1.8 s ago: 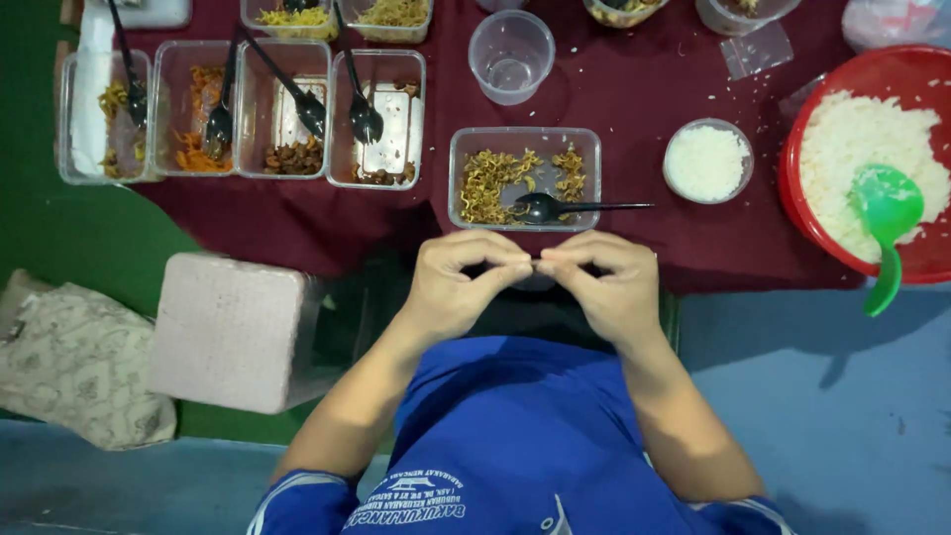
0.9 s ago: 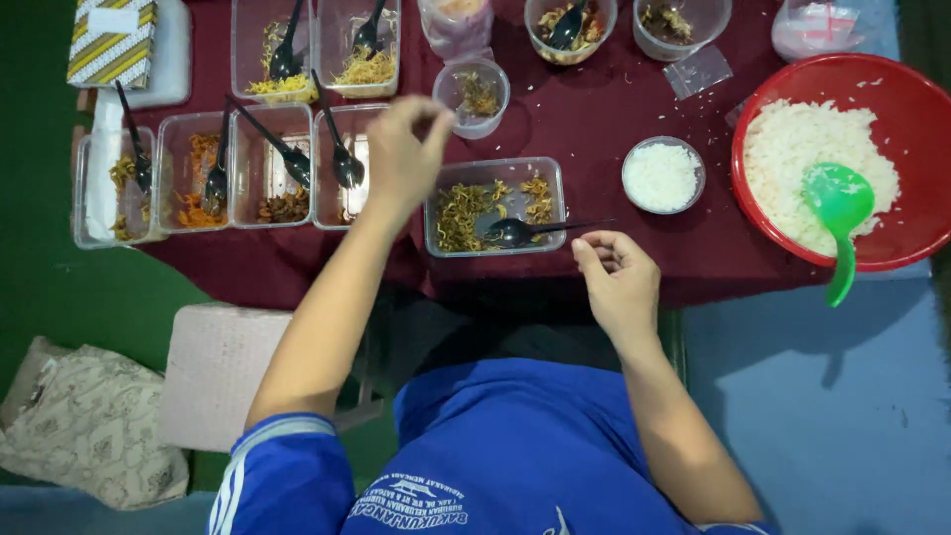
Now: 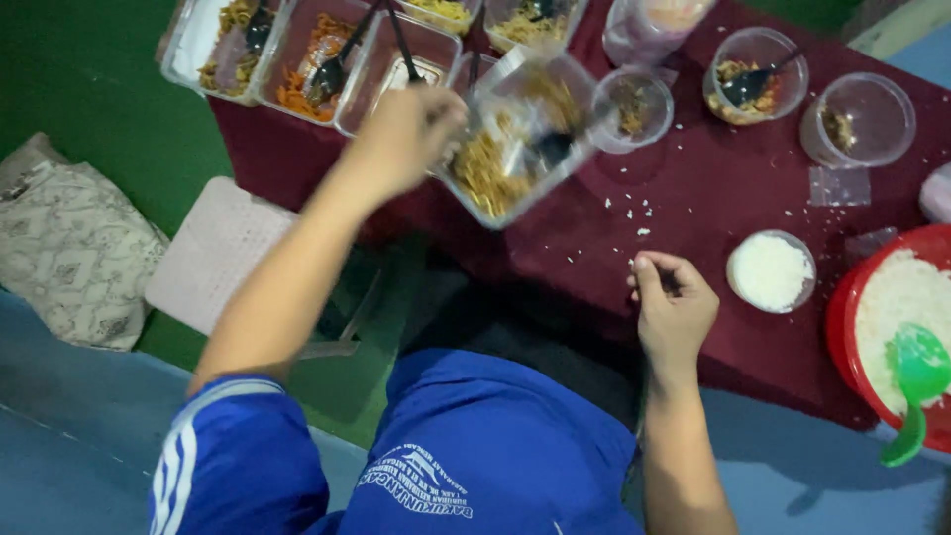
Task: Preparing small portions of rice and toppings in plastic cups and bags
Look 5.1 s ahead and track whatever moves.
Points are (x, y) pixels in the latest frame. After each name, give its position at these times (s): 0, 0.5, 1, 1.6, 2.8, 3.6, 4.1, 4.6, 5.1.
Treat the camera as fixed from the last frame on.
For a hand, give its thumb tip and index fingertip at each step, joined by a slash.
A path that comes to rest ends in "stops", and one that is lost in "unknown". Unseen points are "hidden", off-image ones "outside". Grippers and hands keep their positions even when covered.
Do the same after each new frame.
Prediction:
clear rectangular container of brown fried topping: (520, 137) outside outside outside stops
black plastic spoon: (565, 141) (467, 15) outside outside stops
small clear plastic bag for noodles: hidden hidden hidden hidden outside (589, 283) (571, 306) (534, 281) (486, 247)
left hand: (454, 125)/(466, 123) outside outside outside outside (558, 267)/(560, 249) (566, 296)/(574, 289) (517, 285)/(520, 281) (467, 259)/(467, 259)
right hand: (641, 257)/(642, 253) (602, 223)/(617, 198) (590, 198)/(609, 163) (638, 225)/(663, 193) (700, 261)/(739, 224) (619, 283)/(626, 276) (580, 296)/(586, 283) (539, 267)/(539, 245) (577, 52)/(585, 39)

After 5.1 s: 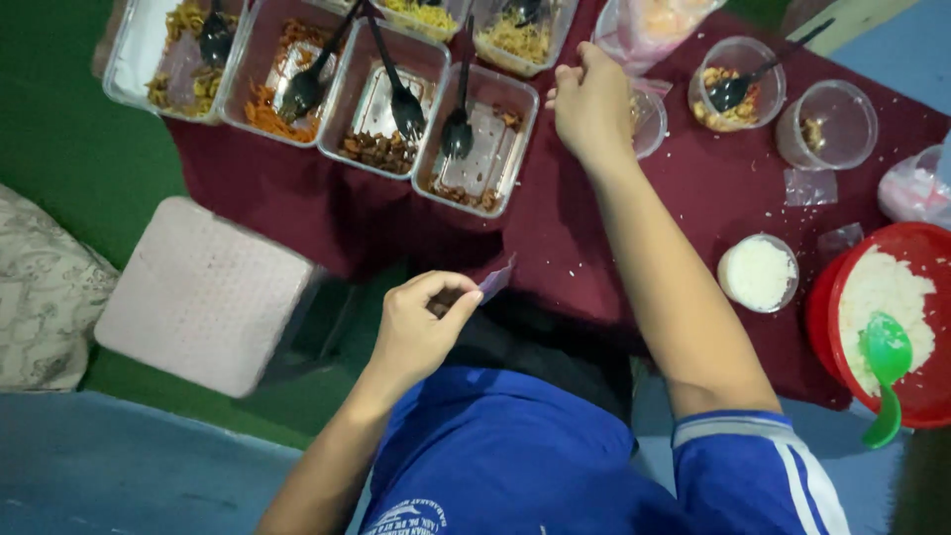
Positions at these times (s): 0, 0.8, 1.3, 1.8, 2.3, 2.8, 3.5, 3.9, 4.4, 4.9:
small clear plastic bag for noodles: (495, 279) (450, 251) (506, 267) (560, 280) (614, 249) (637, 259) (631, 303) (625, 296) (659, 316) (669, 288)
clear rectangular container of noodles: (523, 30) (531, 28) (660, 252) (637, 243) (639, 255) stops
black plastic spork: (523, 9) (613, 134) (698, 251) (682, 267) (684, 288) stops
left hand: (477, 293)/(476, 293) (431, 265)/(431, 264) (487, 277)/(490, 272) (534, 287)/(537, 285) (593, 261)/(595, 259) (616, 268)/(619, 264) (630, 315)/(625, 313) (624, 301)/(605, 312) (626, 319)/(633, 310) (677, 287)/(674, 290)
right hand: (567, 69)/(573, 55) (596, 40)/(582, 61) (653, 315)/(662, 319) (592, 300)/(588, 302) (638, 313)/(646, 305) (635, 314)/(644, 303) (638, 301)/(641, 293) (627, 301)/(630, 301) (667, 317)/(668, 305) (662, 299)/(679, 299)

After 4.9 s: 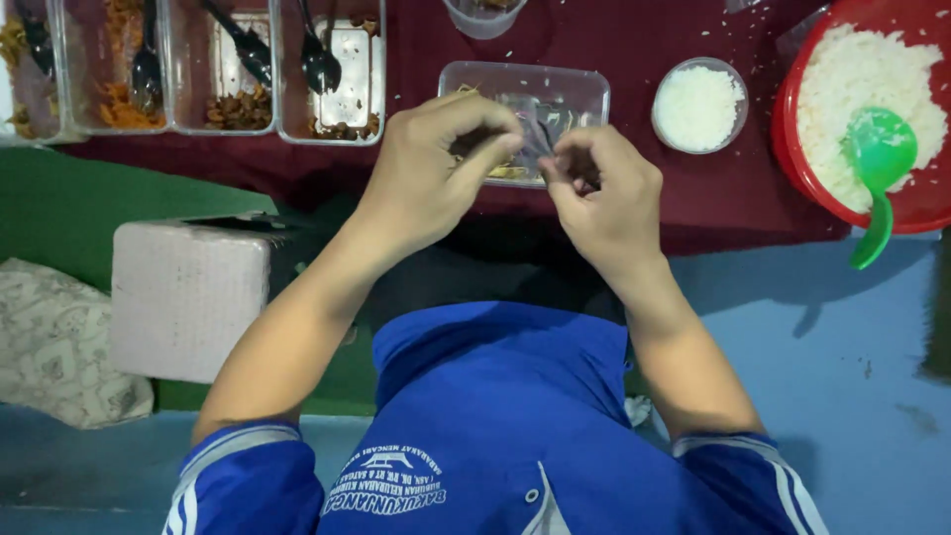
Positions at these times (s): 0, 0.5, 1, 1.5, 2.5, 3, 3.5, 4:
small clear plastic bag for noodles: (532, 143) (526, 133) (475, 107) (459, 141) (484, 151) (499, 125) (494, 120) (474, 111)
black plastic spork: (547, 131) (547, 131) (547, 131) (546, 107) (544, 110) (608, 93) (618, 106) (583, 127)
left hand: (521, 136)/(522, 141) (504, 133)/(494, 147) (457, 114)/(462, 110) (441, 149)/(451, 138) (476, 158)/(471, 151) (494, 134)/(484, 128) (484, 118)/(472, 126) (477, 125)/(469, 119)
right hand: (548, 161)/(559, 153) (551, 132)/(550, 128) (592, 191)/(609, 163) (603, 97)/(591, 87) (607, 113)/(598, 102) (696, 107)/(687, 94) (701, 107)/(687, 99) (649, 115)/(639, 114)

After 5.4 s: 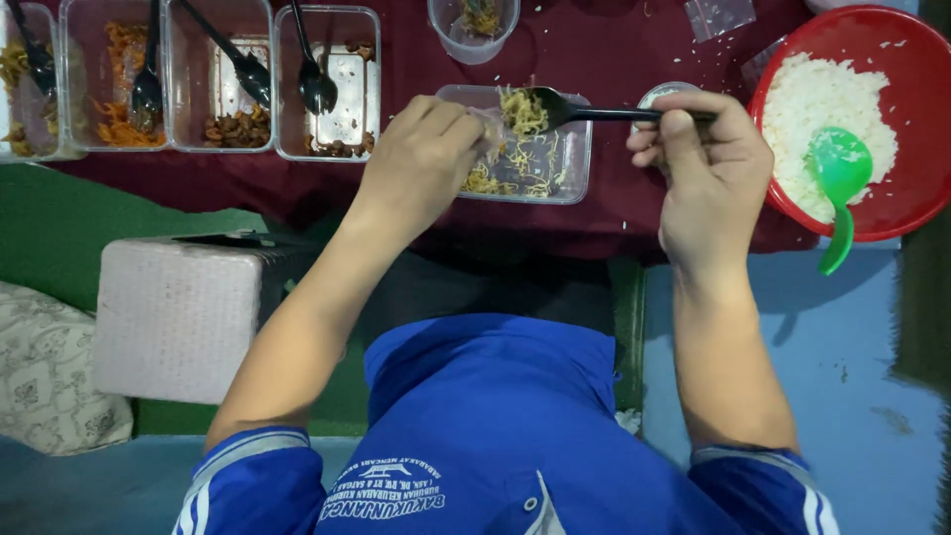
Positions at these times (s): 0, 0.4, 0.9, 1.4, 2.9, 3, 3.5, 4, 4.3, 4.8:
small clear plastic bag for noodles: (490, 134) (496, 144) (501, 145) (504, 157) (462, 156) (465, 150) (481, 145) (488, 150) (488, 151) (491, 161)
black plastic spork: (582, 113) (547, 121) (522, 124) (534, 120) (525, 140) (537, 137) (549, 137) (531, 146) (537, 141) (526, 151)
left hand: (479, 137)/(473, 143) (498, 154)/(484, 148) (492, 145)/(497, 132) (490, 157)/(499, 154) (459, 164)/(458, 153) (461, 160)/(458, 153) (484, 153)/(478, 146) (485, 158)/(482, 149) (478, 162)/(466, 164) (493, 159)/(475, 165)
right hand: (670, 108)/(662, 107) (601, 108)/(583, 107) (536, 105)/(520, 107) (559, 102)/(550, 104) (587, 151)/(583, 134) (605, 150)/(601, 135) (612, 145)/(607, 140) (585, 154)/(575, 150) (594, 149)/(584, 146) (565, 158)/(559, 155)

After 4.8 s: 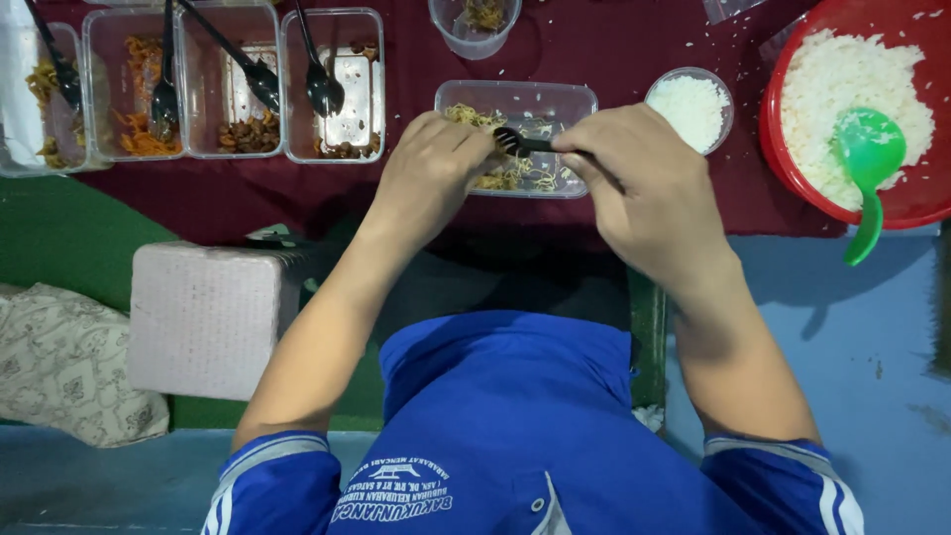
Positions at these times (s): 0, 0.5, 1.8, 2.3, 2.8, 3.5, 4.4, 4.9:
small clear plastic bag for noodles: (495, 156) (502, 155) (493, 140) (496, 140) (517, 151) (523, 162) (530, 196) (535, 192)
black plastic spork: (532, 144) (538, 132) (549, 128) (567, 135) (535, 166) stops
left hand: (496, 154)/(478, 161) (501, 153)/(492, 158) (486, 151)/(492, 150) (489, 138)/(492, 130) (517, 155)/(511, 147) (479, 147)/(473, 140) (503, 193)/(505, 182) (509, 192)/(506, 188)
right hand: (564, 150)/(558, 147) (564, 121)/(555, 118) (600, 132)/(591, 132) (626, 129)/(615, 129) (558, 177)/(600, 120) (547, 169)/(551, 169) (526, 187)/(529, 180) (541, 178)/(547, 166)

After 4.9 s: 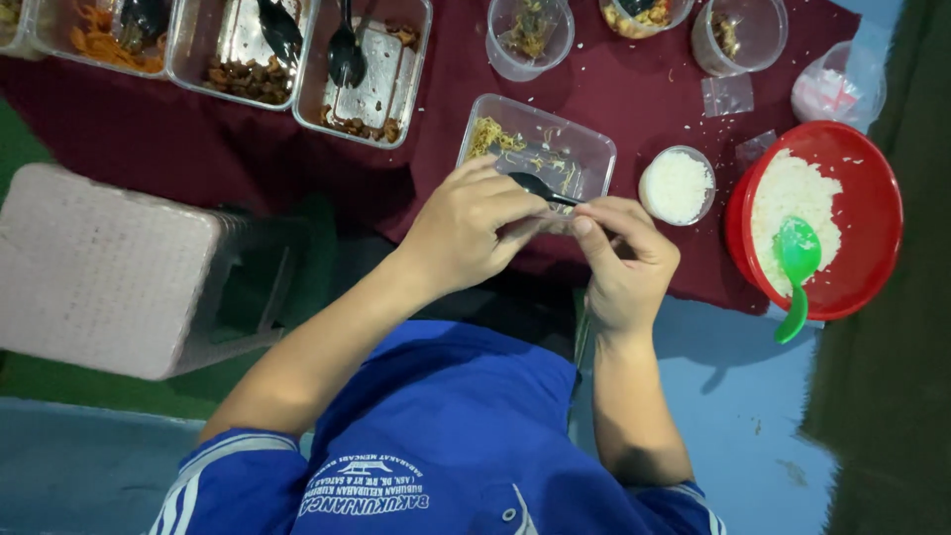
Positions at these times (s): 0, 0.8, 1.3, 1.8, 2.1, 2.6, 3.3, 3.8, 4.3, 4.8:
small clear plastic bag for noodles: (553, 223) (534, 231) (530, 249) (522, 257) (561, 160) (520, 44) stops
left hand: (545, 220)/(545, 215) (547, 226)/(553, 222) (558, 244)/(565, 242) (538, 241)/(540, 239) (493, 200)/(494, 195) (448, 214)/(446, 217) (497, 72)/(508, 34) (495, 21)/outside (498, 41)/(482, 16) outside
right hand: (579, 214)/(585, 204) (547, 245)/(563, 215) (561, 245)/(566, 245) (549, 248)/(552, 244) (593, 161)/(595, 154) (617, 48)/(622, 31) (616, 279)/(620, 275) (595, 263)/(605, 245) (574, 237)/(585, 226) (572, 245)/(606, 222)

